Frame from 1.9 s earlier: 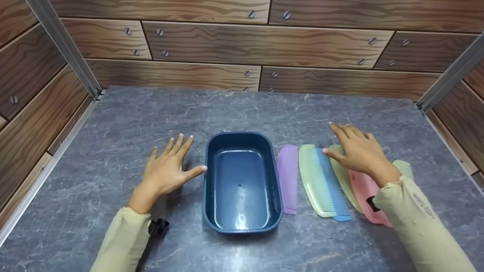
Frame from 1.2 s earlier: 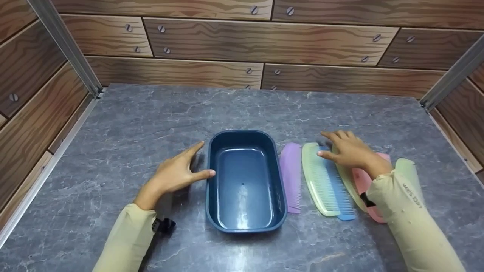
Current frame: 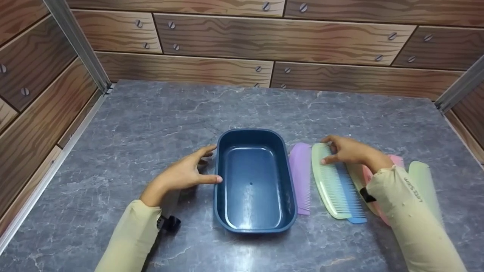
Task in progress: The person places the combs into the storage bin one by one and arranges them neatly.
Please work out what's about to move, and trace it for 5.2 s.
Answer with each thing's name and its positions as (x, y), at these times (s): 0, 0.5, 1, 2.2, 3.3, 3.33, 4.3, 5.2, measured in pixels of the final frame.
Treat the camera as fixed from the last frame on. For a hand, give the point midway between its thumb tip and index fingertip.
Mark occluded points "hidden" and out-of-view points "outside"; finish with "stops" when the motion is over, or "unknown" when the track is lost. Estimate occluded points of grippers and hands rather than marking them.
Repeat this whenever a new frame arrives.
light green comb: (329, 181) (330, 183) (330, 182) (333, 171) (304, 163) (302, 164) (269, 169) (246, 181)
right hand: (324, 156) (326, 157) (327, 155) (336, 140) (314, 129) (313, 129) (286, 134) (263, 148)

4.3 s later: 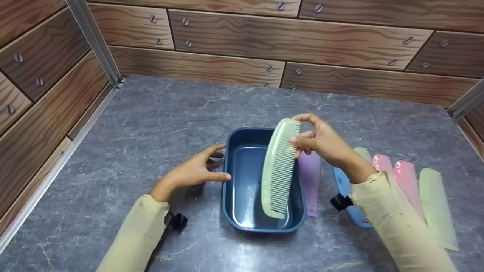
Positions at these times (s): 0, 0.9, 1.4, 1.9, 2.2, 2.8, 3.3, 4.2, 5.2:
light green comb: (279, 168) (254, 180) (250, 181) (248, 181) (246, 181) (245, 181) (244, 182) (245, 187) (245, 187)
right hand: (296, 134) (273, 147) (268, 150) (266, 152) (263, 152) (259, 152) (258, 153) (262, 146) (299, 137)

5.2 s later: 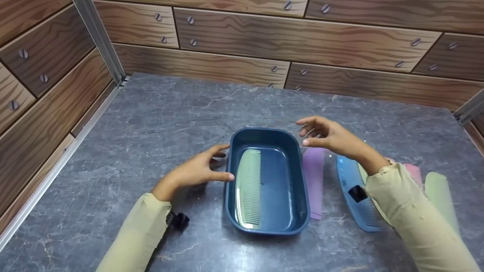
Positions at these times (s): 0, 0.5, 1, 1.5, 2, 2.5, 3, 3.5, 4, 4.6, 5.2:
right hand: (303, 138) (316, 141) (321, 149) (321, 153) (320, 157) (320, 158) (319, 160) (321, 160) (321, 159) (326, 161) (331, 161)

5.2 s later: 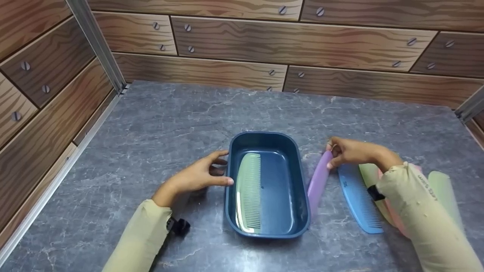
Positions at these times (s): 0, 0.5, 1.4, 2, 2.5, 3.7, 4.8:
purple comb: (318, 186) (320, 185) (321, 182) (325, 173) (330, 168) (313, 164) (285, 179)
right hand: (332, 163) (332, 160) (332, 154) (338, 143) (344, 134) (326, 126) (293, 143)

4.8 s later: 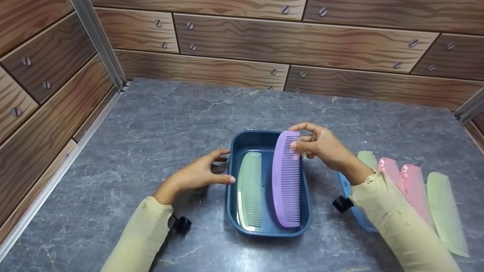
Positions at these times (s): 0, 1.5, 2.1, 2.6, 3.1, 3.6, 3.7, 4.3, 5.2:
purple comb: (287, 178) (284, 183) (283, 183) (270, 191) stops
right hand: (295, 142) (293, 148) (291, 149) (293, 148) (295, 146) (296, 144) (294, 145) (279, 152) (265, 174)

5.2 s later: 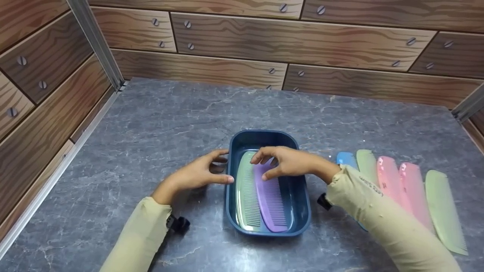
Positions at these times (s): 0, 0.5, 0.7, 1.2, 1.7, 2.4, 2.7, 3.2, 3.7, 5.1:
right hand: (264, 173) (263, 182) (266, 182) (265, 182) (262, 181) (261, 177) (267, 164) (295, 148) (328, 147) (348, 163)

